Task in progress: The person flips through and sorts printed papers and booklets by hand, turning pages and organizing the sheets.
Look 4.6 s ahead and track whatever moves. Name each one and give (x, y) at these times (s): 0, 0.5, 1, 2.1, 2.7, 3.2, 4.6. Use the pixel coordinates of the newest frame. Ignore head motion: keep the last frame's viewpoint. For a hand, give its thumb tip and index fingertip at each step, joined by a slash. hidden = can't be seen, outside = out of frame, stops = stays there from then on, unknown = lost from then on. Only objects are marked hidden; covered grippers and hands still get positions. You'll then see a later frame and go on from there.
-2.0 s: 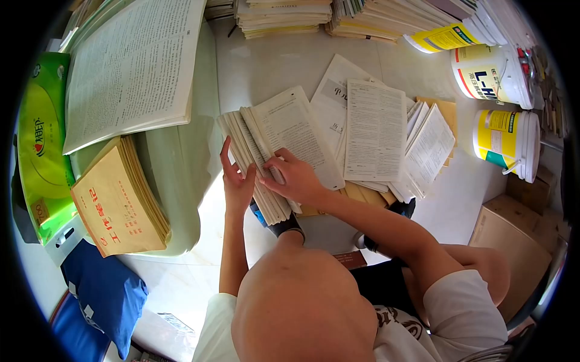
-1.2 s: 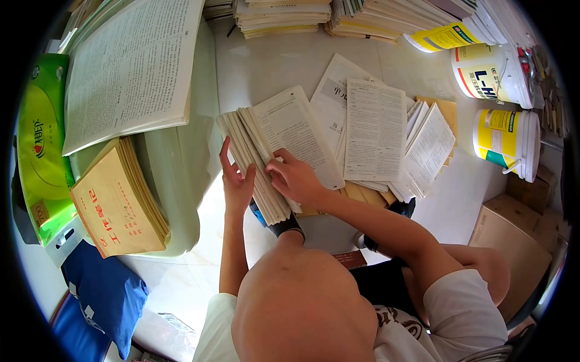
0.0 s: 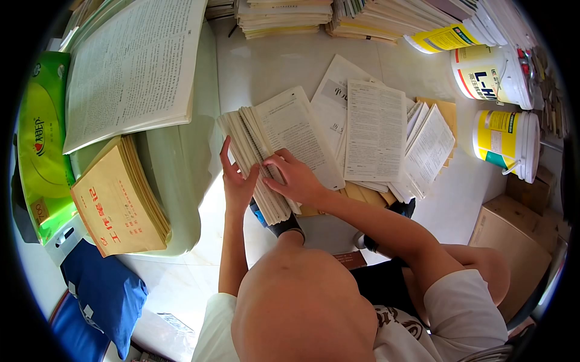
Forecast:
sheaf of printed sheets: (290, 140) (288, 139) (292, 138) (307, 124) (303, 138) (295, 126) (125, 56)
stack of hole-punched printed papers: (256, 176) (258, 177) (286, 162) stops
left hand: (256, 167)/(229, 138) (255, 168)/(230, 138) (278, 150)/(258, 145) (286, 153)/(259, 121) (283, 164)/(253, 136) (291, 144)/(272, 129) (62, 215)/(39, 185)
right hand: (266, 181)/(268, 164) (275, 179)/(265, 153) (274, 179)/(272, 157) (342, 118)/(337, 98) (330, 137)/(323, 126) (321, 127)/(318, 113) outside

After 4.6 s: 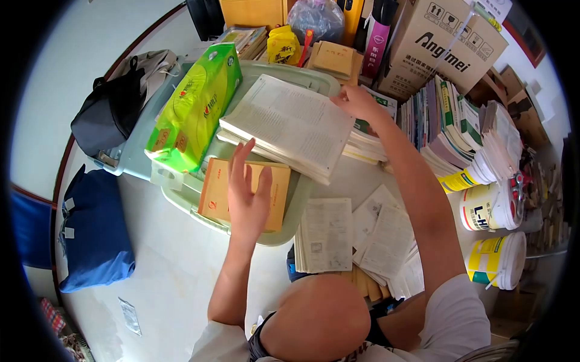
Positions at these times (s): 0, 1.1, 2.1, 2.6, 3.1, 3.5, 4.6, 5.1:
sheaf of printed sheets: (288, 122) (405, 213) (408, 249) (405, 246) (383, 190) (383, 136) (371, 143) (371, 143)
thick pile of printed text pages: (283, 137) (395, 215) (403, 249) (402, 246) (383, 190) (384, 136) (370, 149) (370, 149)
left hand: (264, 169)/(251, 142) (391, 204)/(380, 192) (387, 240)/(393, 230) (387, 247)/(387, 240) (371, 193)/(366, 186) (367, 154)/(357, 147) (305, 236)/(288, 224) (315, 234)/(311, 226)
right hand: (328, 104)/(336, 95) (419, 253)/(425, 239) (415, 260)/(419, 253) (406, 260)/(408, 254) (399, 219)/(398, 210) (401, 166)/(401, 160) (375, 242)/(372, 243) (331, 244)/(332, 233)

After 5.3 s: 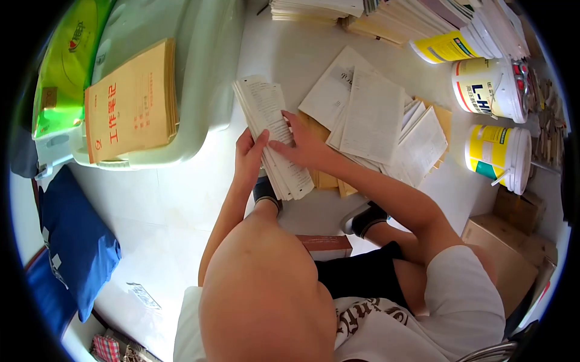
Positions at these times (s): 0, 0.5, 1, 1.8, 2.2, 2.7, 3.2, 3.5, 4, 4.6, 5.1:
stack of hole-punched printed papers: (274, 136) (279, 134) (294, 133) (293, 126) (285, 121) stops
left hand: (265, 131)/(269, 125) (271, 132)/(277, 125) (290, 137)/(292, 132) (284, 131)/(288, 128) (281, 131)/(285, 127) (280, 132)/(284, 127) (278, 130)/(281, 125) (280, 131)/(279, 122) stops
right hand: (269, 146)/(283, 113) (279, 142)/(289, 108) (302, 150)/(304, 116) (314, 116)/(313, 92) (296, 131)/(297, 108) (293, 135)/(295, 109) (298, 125)/(305, 124) (304, 123)/(302, 116) (296, 130)/(302, 122) (296, 131)/(295, 116) (295, 126)/(301, 119)

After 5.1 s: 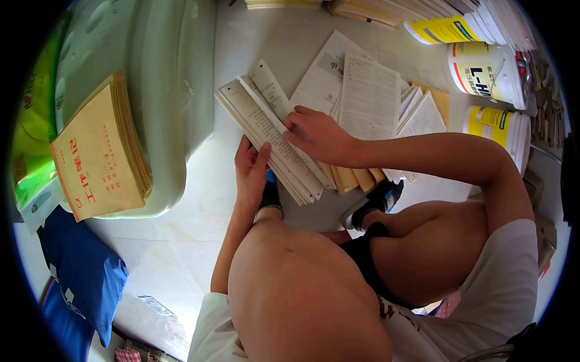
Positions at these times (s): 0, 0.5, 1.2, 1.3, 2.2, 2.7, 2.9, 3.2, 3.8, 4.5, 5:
left hand: (267, 144)/(264, 131) (266, 143)/(265, 131) (266, 145)/(265, 133) (265, 144)/(264, 133) (265, 146)/(263, 132) (265, 146)/(263, 132) (265, 146)/(262, 133) (265, 144)/(263, 131) (265, 145)/(263, 134) (264, 145)/(261, 133) (257, 144)/(230, 123)
right hand: (285, 138)/(290, 128) (292, 139)/(271, 116) (283, 153)/(278, 119) (283, 151)/(277, 120) (282, 154)/(277, 119) (283, 151)/(277, 120) (286, 146)/(277, 119) (293, 141)/(273, 114) (280, 155)/(275, 122) (284, 146)/(275, 115) (294, 140)/(271, 104)

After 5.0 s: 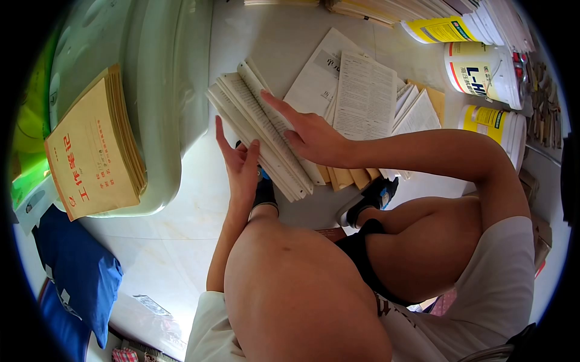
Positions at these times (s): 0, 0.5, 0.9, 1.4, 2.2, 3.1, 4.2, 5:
left hand: (253, 140)/(226, 119) (256, 140)/(255, 134) stops
right hand: (290, 136)/(268, 99) (272, 142)/(269, 120) (272, 146)/(268, 121) (271, 147)/(268, 120) (281, 130)/(264, 111) (269, 145)/(262, 120) (269, 148)/(266, 119) (272, 139)/(264, 120)

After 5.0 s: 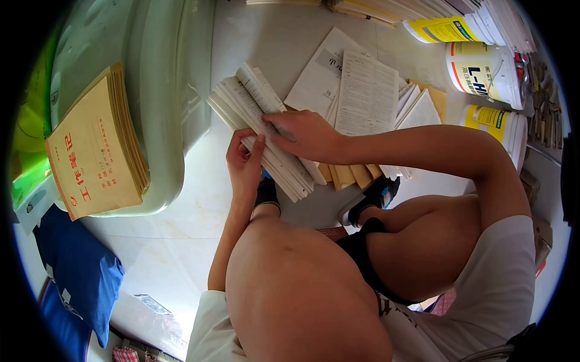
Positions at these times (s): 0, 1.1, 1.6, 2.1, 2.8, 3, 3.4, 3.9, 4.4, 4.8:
right hand: (275, 138)/(267, 119) (284, 135)/(263, 118) (272, 142)/(267, 120) (280, 135)/(269, 119) (274, 139)/(268, 120) (280, 136)/(270, 121) (283, 137)/(266, 117) (273, 142)/(278, 131) (281, 134)/(281, 128) (271, 148)/(275, 130)

